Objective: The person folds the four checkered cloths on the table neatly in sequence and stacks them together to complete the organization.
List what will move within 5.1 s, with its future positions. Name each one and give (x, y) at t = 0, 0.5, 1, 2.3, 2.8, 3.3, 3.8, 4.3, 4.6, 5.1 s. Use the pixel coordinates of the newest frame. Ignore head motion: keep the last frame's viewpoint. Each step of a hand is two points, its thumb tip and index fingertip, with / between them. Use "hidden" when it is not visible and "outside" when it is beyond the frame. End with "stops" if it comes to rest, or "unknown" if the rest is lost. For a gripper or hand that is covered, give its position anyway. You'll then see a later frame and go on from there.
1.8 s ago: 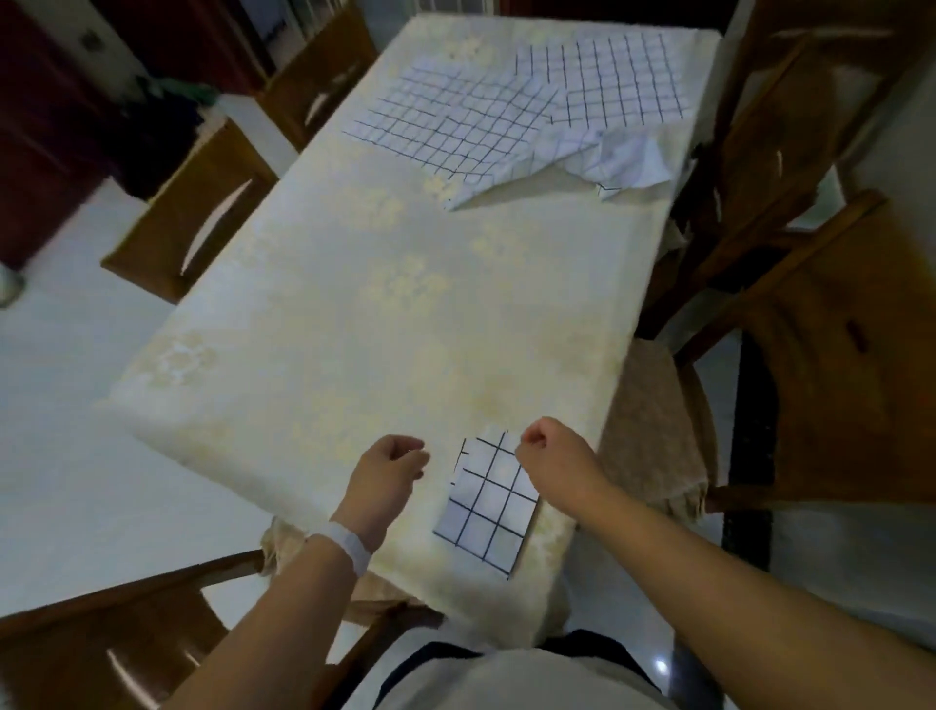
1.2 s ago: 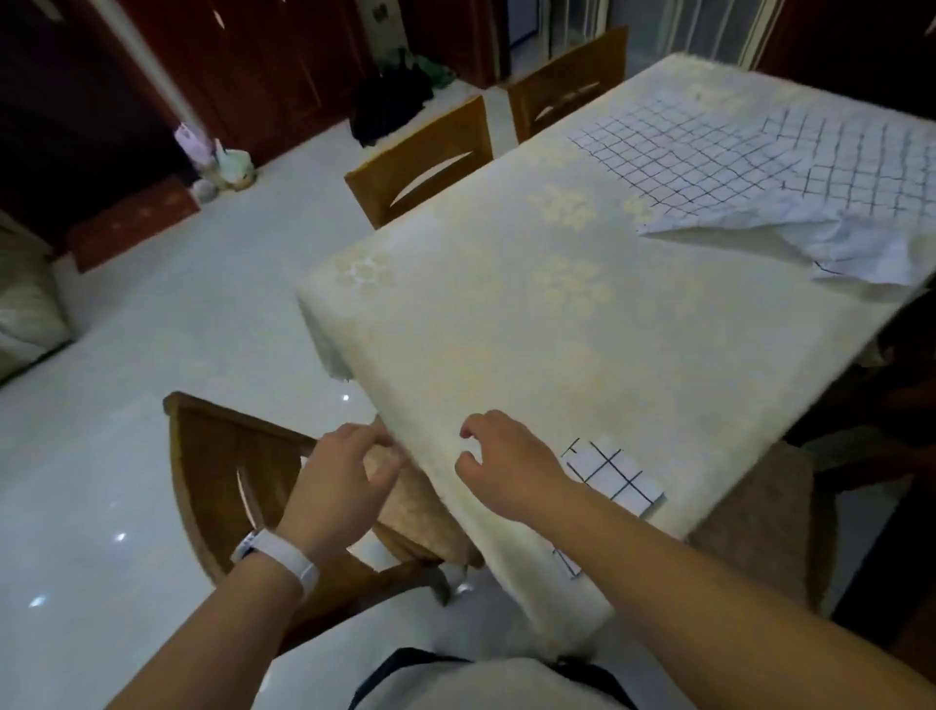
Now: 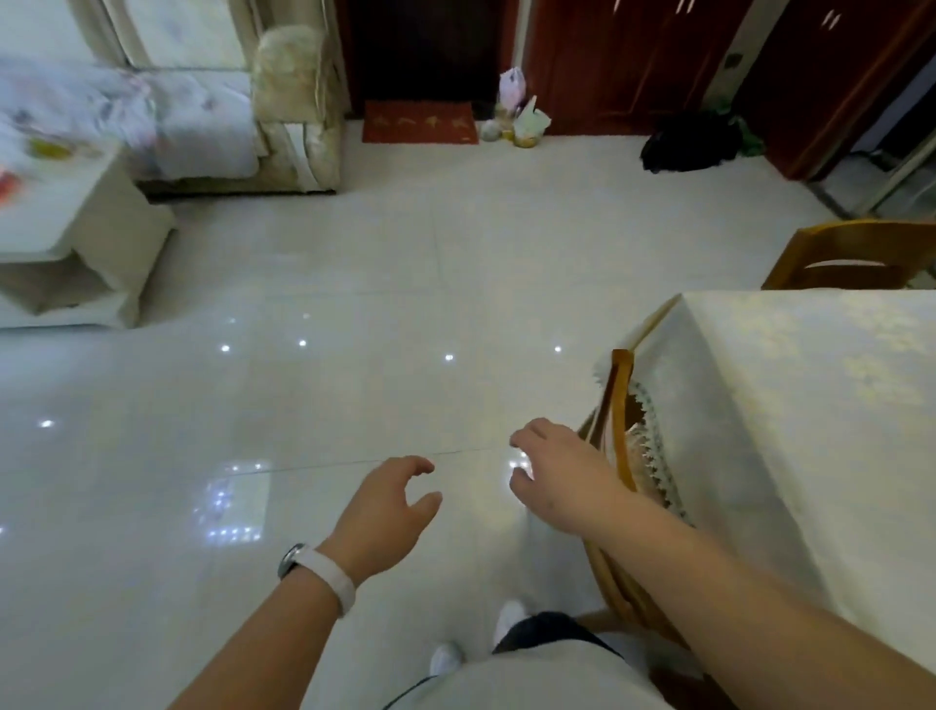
left hand: (437, 491)/(432, 463) (432, 352)/(426, 337) (443, 215)/(441, 203) (512, 115)/(518, 116) (625, 101)/(631, 101) (676, 97)/(683, 101) (716, 59)/(725, 63) (766, 84)/(773, 90) (853, 86)/(859, 90) (925, 91)/(925, 105)
right hand: (512, 463)/(509, 438) (484, 336)/(482, 327) (482, 218)/(483, 215) (536, 127)/(545, 132) (645, 120)/(652, 128) (689, 112)/(696, 123) (734, 70)/(744, 79) (784, 101)/(792, 112) (877, 103)/(884, 113) (930, 116)/outside

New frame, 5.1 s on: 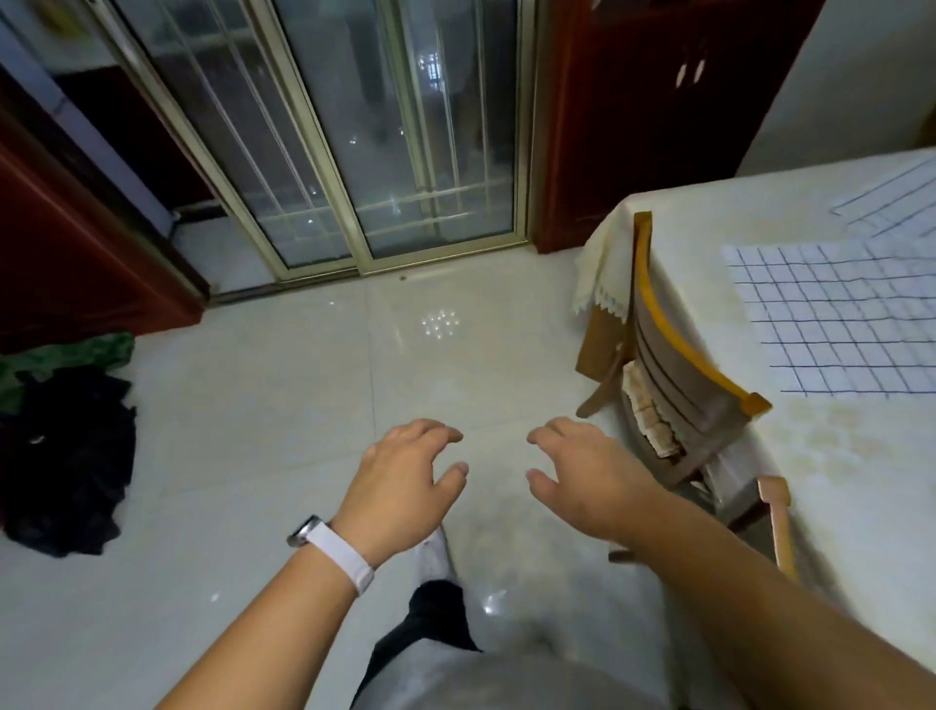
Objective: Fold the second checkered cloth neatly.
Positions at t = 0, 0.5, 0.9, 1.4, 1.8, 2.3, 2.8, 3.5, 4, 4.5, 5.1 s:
white checkered cloth with black grid lines: (851, 318) (851, 318) (851, 318) (851, 318) (851, 318) (851, 318) (851, 318) (851, 318) (851, 318) (851, 318) (881, 317)
left hand: (463, 464)/(460, 437) (408, 295)/(417, 289) (397, 215)/(406, 204) (439, 181)/(445, 185) (551, 139)/(560, 133) (653, 153)/(666, 164) (706, 170)/(724, 178) (730, 225)/(747, 238) (724, 253)/(737, 260) (734, 261)/(737, 263) (734, 278)/(742, 277)
right hand: (527, 465)/(527, 432) (454, 300)/(468, 288) (433, 225)/(449, 212) (476, 191)/(488, 185) (567, 153)/(579, 156) (677, 178)/(698, 182) (712, 202)/(732, 214) (723, 250)/(738, 268) (758, 317)/(774, 325) (740, 337)/(756, 330) (786, 305)/(783, 313)

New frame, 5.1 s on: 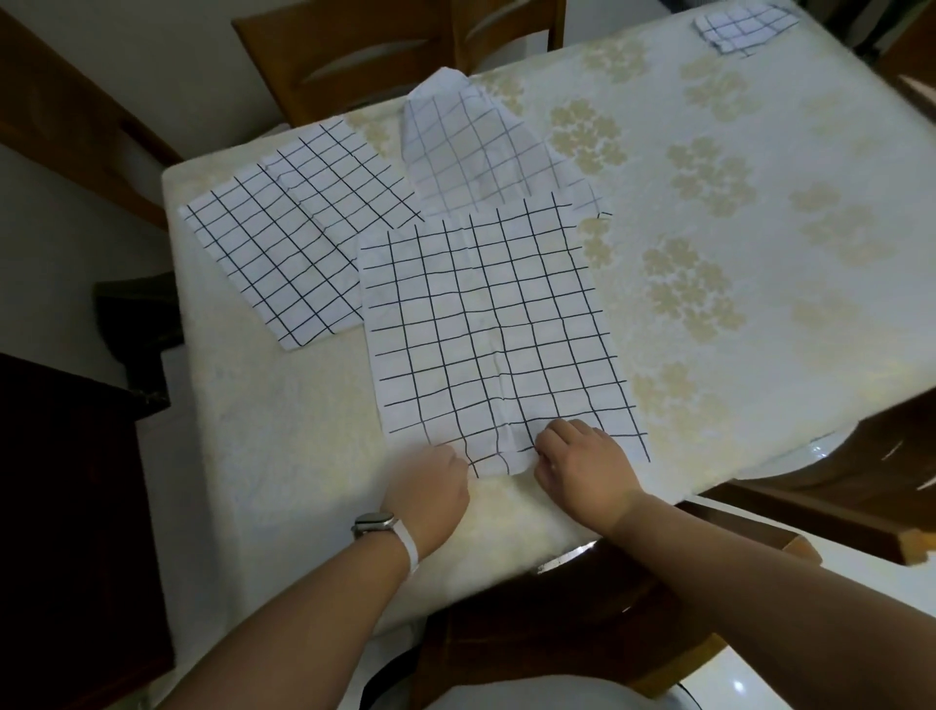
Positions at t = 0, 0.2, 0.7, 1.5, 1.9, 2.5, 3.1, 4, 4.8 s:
white checkered cloth with black grid lines: (493, 334) (499, 335) (462, 344) (390, 313) (288, 287) (391, 298) (453, 320) (466, 362) (459, 355)
left hand: (454, 496)/(455, 489) (461, 498)/(460, 497) (433, 445)/(432, 452) outside/(49, 166) unknown
right hand: (548, 461)/(551, 460) (555, 461)/(557, 460) (566, 460)/(563, 441) (552, 218)/(559, 184) unknown

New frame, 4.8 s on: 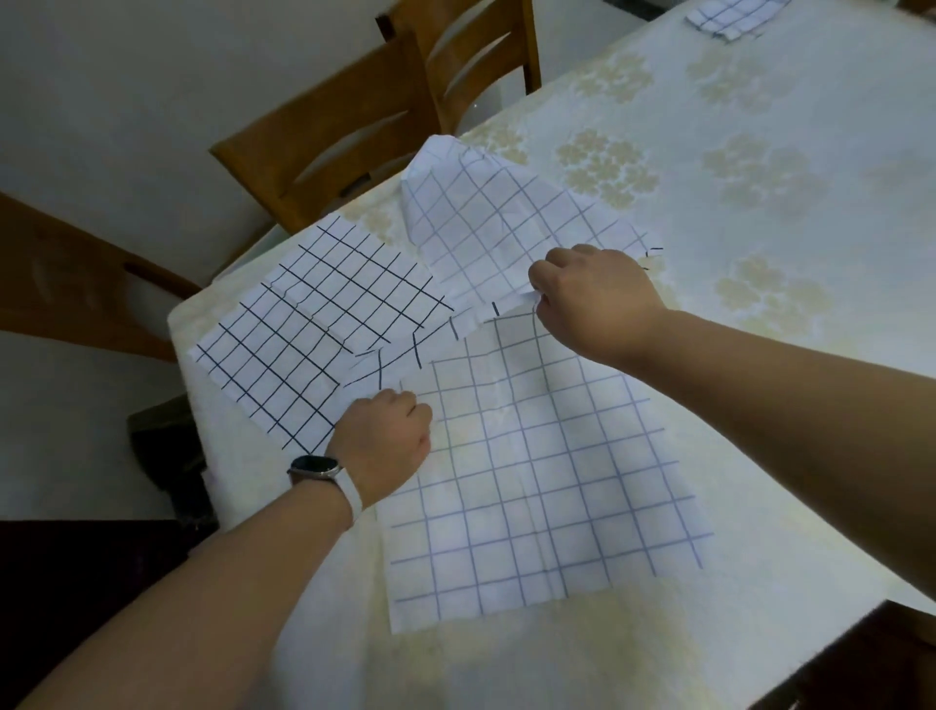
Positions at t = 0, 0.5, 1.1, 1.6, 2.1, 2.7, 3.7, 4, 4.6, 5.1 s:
white checkered cloth with black grid lines: (526, 454) (525, 450) (530, 497) (528, 478) (530, 484) (543, 509) (543, 509) (543, 520) (565, 502) (603, 529)
left hand: (414, 438)/(406, 436) (383, 348)/(376, 323) (406, 478)/(402, 483) (432, 631)/(451, 625) (440, 654)/(443, 633) (513, 444)/(503, 422) (663, 402)/(665, 365) (669, 422)/(671, 418) (684, 381)/(669, 389) (610, 361)/(598, 372)
right hand: (560, 296)/(561, 298) (574, 316)/(577, 312) (634, 473)/(637, 464) (668, 601)/(655, 588) (659, 603)/(634, 569) (567, 420)/(566, 396) (681, 462)/(681, 423) (708, 500)/(713, 486) (729, 495)/(746, 515) (751, 494)/(758, 513)

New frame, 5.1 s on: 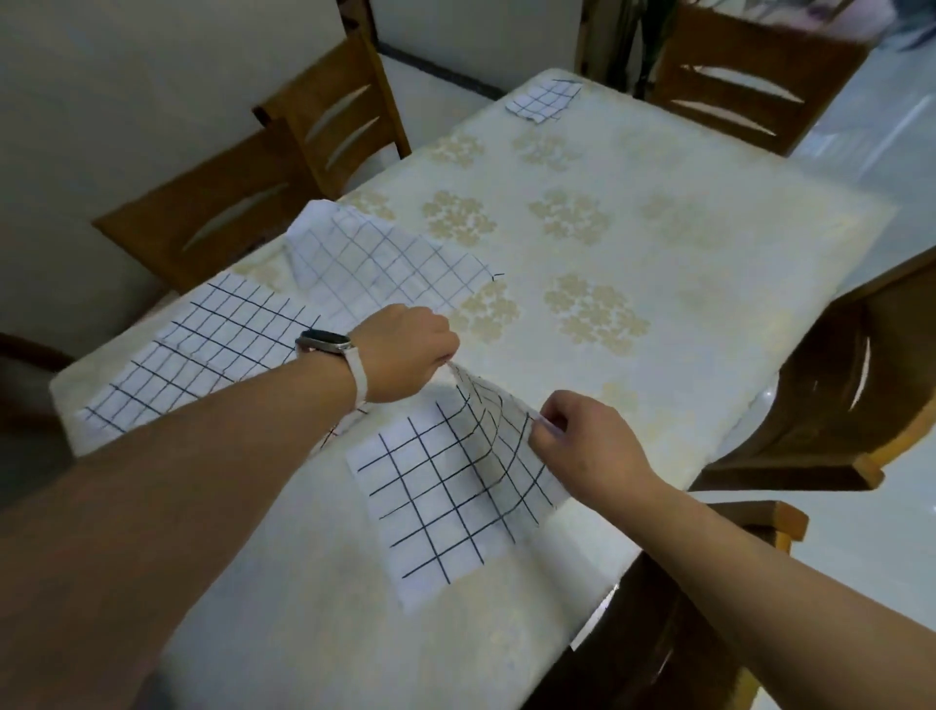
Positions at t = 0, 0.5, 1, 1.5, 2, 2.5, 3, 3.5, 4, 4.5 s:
white checkered cloth with black grid lines: (456, 480) (435, 477) (432, 488) (418, 505) (430, 494) (431, 496) (430, 501) (453, 522) (448, 535) (461, 533)
left hand: (440, 349)/(435, 359) (336, 452)/(352, 450) (333, 478)/(356, 467) (360, 463)/(361, 453) (382, 454)/(366, 435) (378, 442)/(377, 436) (378, 443)/(378, 448) (410, 569)/(412, 572) (410, 614)/(414, 602) (446, 550)/(446, 516)
right hand: (538, 422)/(544, 434) (407, 547)/(414, 548) (411, 614)/(419, 588) (410, 492)/(415, 476) (413, 445)/(399, 414) (417, 436)/(407, 418) (439, 422)/(435, 422) (520, 526)/(507, 523) (523, 588)/(514, 577) (493, 515)/(491, 507)

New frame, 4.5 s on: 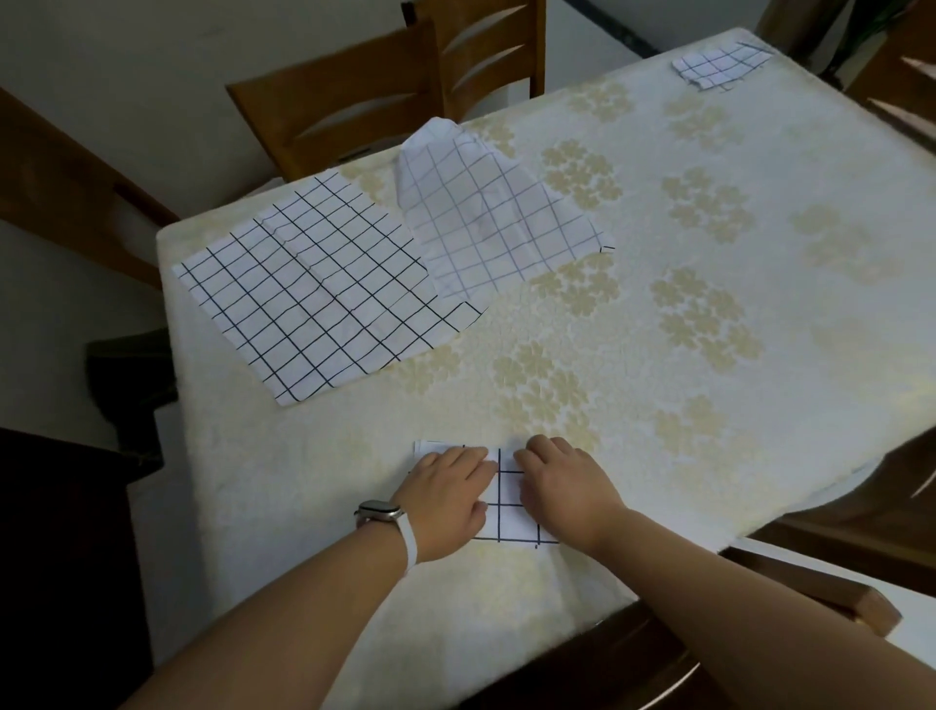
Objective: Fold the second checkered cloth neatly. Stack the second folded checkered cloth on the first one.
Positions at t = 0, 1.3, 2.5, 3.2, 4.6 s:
white checkered cloth with black grid lines: (497, 495) (488, 492) (505, 675) outside outside
left hand: (479, 506)/(486, 473) (450, 460)/(438, 461) (416, 596)/(426, 583) outside outside
right hand: (534, 489)/(533, 481) (545, 477)/(544, 468) (616, 686)/(614, 668) outside outside

